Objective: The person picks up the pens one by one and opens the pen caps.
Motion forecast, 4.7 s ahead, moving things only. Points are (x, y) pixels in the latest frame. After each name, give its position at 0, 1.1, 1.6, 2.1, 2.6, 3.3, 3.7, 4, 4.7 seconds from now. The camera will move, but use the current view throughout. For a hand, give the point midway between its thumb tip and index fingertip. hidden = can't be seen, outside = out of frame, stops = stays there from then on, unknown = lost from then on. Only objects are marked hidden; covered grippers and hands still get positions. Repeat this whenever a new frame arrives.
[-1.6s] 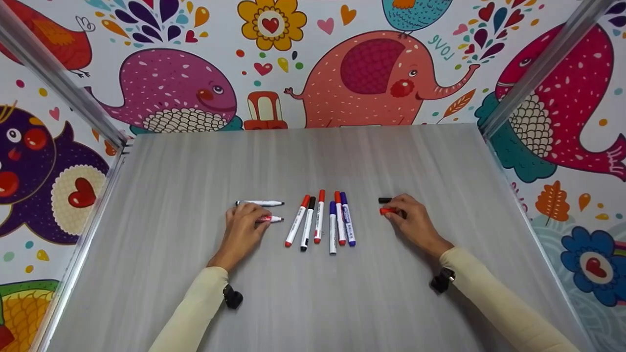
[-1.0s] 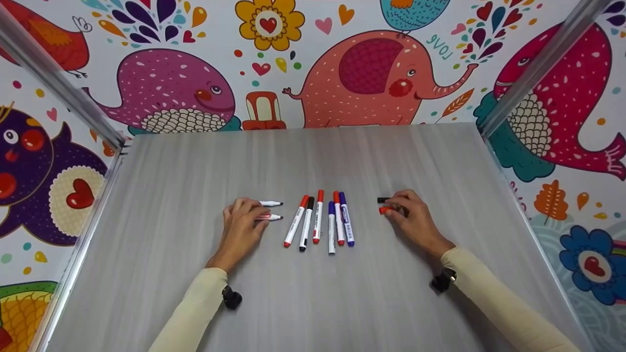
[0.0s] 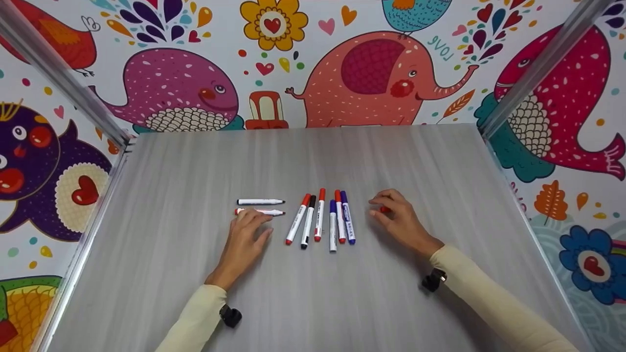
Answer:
white marker with red end: (297, 220) (297, 220) (297, 220) (297, 220) (297, 220) (299, 218) (312, 224) (319, 232) (330, 247)
red marker cap: (306, 198) (306, 198) (306, 198) (306, 198) (306, 199) (308, 195) (320, 199) (325, 204) (334, 216)
left hand: (272, 229) (285, 245) (290, 244) (289, 241) (290, 242) (293, 241) (306, 245) (314, 250) (328, 261)
right hand: (369, 214) (331, 216) (318, 212) (308, 207) (305, 206) (307, 203) (317, 205) (323, 210) (330, 221)

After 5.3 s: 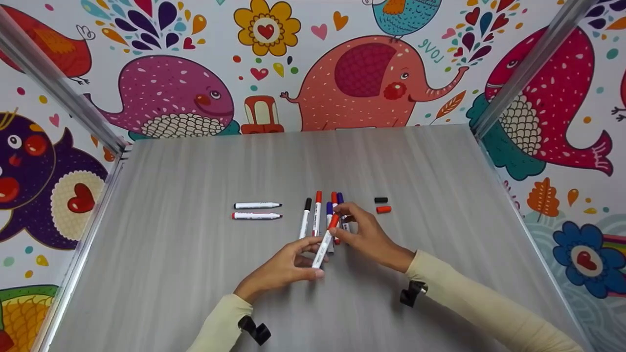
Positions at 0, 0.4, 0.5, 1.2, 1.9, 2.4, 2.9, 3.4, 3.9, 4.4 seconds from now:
white marker with red end: (326, 243) (324, 243) (323, 244) (324, 245) (324, 245) (324, 248) (325, 249) (325, 249) (324, 250) (306, 238)
red marker cap: (335, 221) (337, 226) (338, 228) (342, 239) (343, 242) (342, 245) (341, 246) (340, 247) (340, 248) (353, 233)
left hand: (326, 260) (323, 255) (323, 254) (326, 251) (330, 252) (330, 256) (331, 256) (332, 257) (332, 255) (314, 244)
right hand: (329, 226) (330, 231) (330, 233) (333, 248) (332, 253) (331, 254) (328, 255) (329, 254) (330, 256) (343, 242)

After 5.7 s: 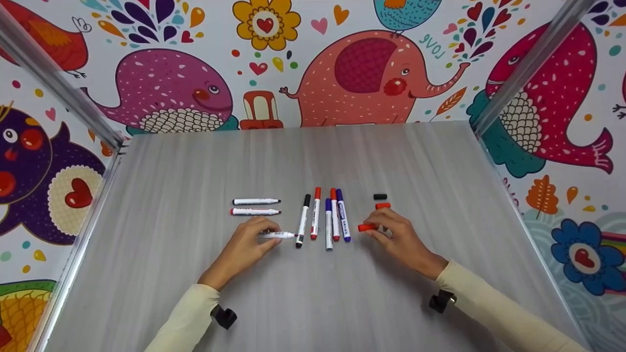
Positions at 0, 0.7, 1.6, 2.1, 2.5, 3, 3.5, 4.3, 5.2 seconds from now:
white marker with red end: (273, 235) (263, 233) (255, 227) (255, 226) (256, 225) (256, 225) (257, 224) (257, 220) (254, 218)
red marker cap: (366, 227) (377, 225) (386, 218) (385, 214) (385, 214) (384, 213) (385, 213) (383, 213) hidden
left hand: (281, 242) (270, 240) (262, 233) (262, 231) (263, 230) (263, 228) (262, 228) (259, 226) (276, 232)
right hand: (364, 236) (375, 233) (383, 224) (383, 221) (383, 219) (383, 219) (383, 219) (387, 214) (368, 205)

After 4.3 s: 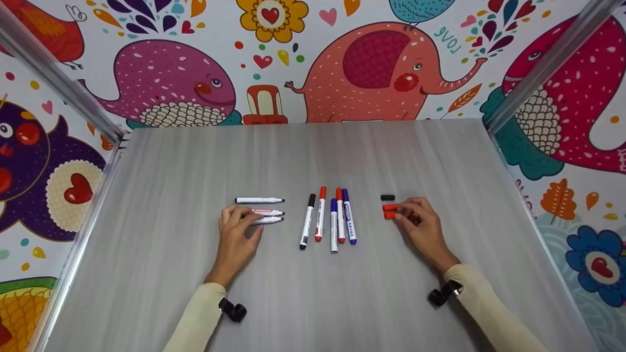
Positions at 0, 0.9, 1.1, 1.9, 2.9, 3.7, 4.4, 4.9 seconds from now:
white marker with black end: (307, 222) (307, 222) (307, 222) (307, 222) (307, 222) (309, 219) (324, 232) (334, 245)
black marker cap: (312, 199) (312, 199) (312, 199) (312, 199) (312, 199) (314, 197) (328, 205) (338, 214)
left hand: (261, 227) (279, 234) (285, 240) (298, 248) (304, 246) (306, 245) (322, 252) (334, 261)
right hand: (395, 217) (375, 207) (363, 209) (330, 214) (312, 207) (311, 205) (325, 211) (334, 220)

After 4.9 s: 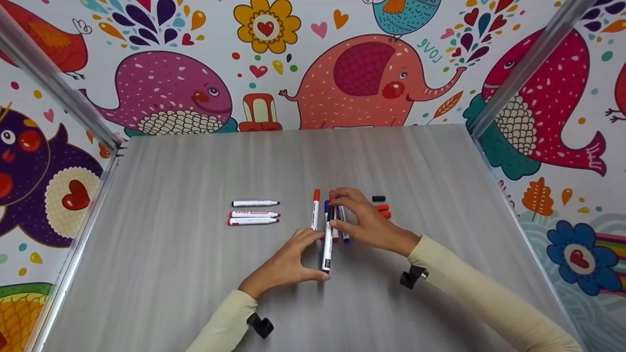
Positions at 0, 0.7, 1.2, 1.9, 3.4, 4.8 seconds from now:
white marker with black end: (329, 242) (332, 246) (326, 235) (324, 237) (328, 241) (311, 243)
black marker cap: (332, 213) (337, 219) (341, 222) (344, 232) hidden (356, 231)
right hand: (328, 219) (333, 223) (332, 227) (334, 238) (331, 249) (348, 239)

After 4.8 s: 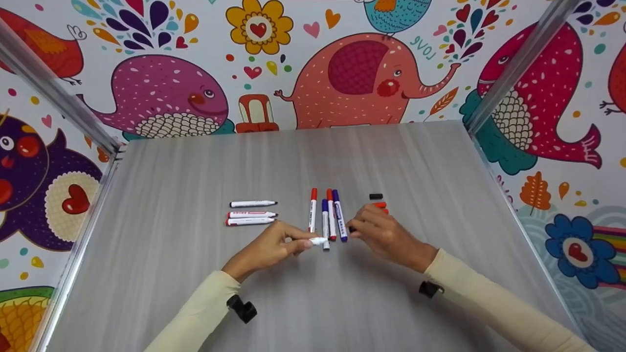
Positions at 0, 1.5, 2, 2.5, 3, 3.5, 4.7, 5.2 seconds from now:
white marker with black end: (307, 242) (274, 240) (263, 241) (255, 239) (252, 237) (251, 235) (249, 225) (249, 225)
black marker cap: (352, 229) (371, 225) (375, 228) (380, 224) (384, 221) (384, 220) hidden (378, 218)
left hand: (319, 247) (283, 247) (272, 247) (264, 244) (260, 242) (259, 240) (271, 236) (293, 243)
right hand: (344, 237) (368, 234) (372, 236) (377, 232) (381, 229) (381, 227) (375, 220) (359, 219)

